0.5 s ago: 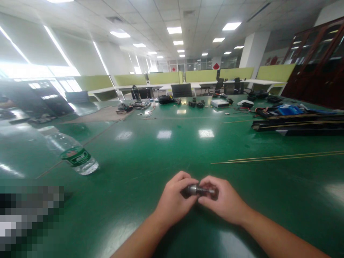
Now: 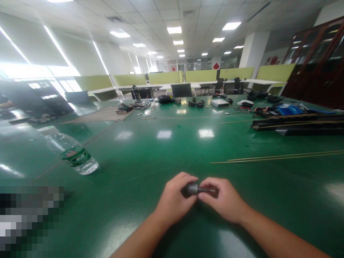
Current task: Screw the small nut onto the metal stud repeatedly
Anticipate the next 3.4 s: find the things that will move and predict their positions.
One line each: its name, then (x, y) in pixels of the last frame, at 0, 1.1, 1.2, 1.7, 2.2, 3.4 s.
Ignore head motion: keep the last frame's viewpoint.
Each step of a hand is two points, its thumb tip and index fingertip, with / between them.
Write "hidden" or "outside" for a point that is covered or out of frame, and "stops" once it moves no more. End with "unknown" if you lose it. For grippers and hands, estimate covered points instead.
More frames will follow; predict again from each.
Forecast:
metal stud with thick cylindrical base: (194, 188) (193, 188) (193, 188) (192, 186) (177, 173) (72, 218)
small metal nut: (212, 191) (210, 190) (210, 190) (209, 188) (206, 188) (202, 194)
left hand: (195, 194)/(200, 184) (195, 191)/(197, 185) (194, 191)/(197, 185) (193, 189)/(195, 182) (181, 177)/(179, 170) (144, 197)/(145, 186)
right hand: (200, 195)/(199, 193) (203, 194)/(204, 191) (203, 194)/(203, 191) (204, 192)/(205, 189) (203, 191)/(205, 188) (199, 199)/(201, 196)

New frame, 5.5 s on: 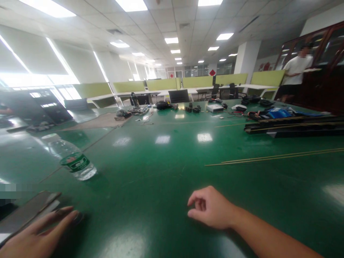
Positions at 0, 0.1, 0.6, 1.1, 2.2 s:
metal stud with thick cylindrical base: hidden hidden hidden (128, 183) (183, 198)
right hand: (189, 215)/(190, 210) (189, 215)/(190, 210) (188, 215)/(188, 207) (190, 201)/(189, 194) (191, 202)/(186, 203)

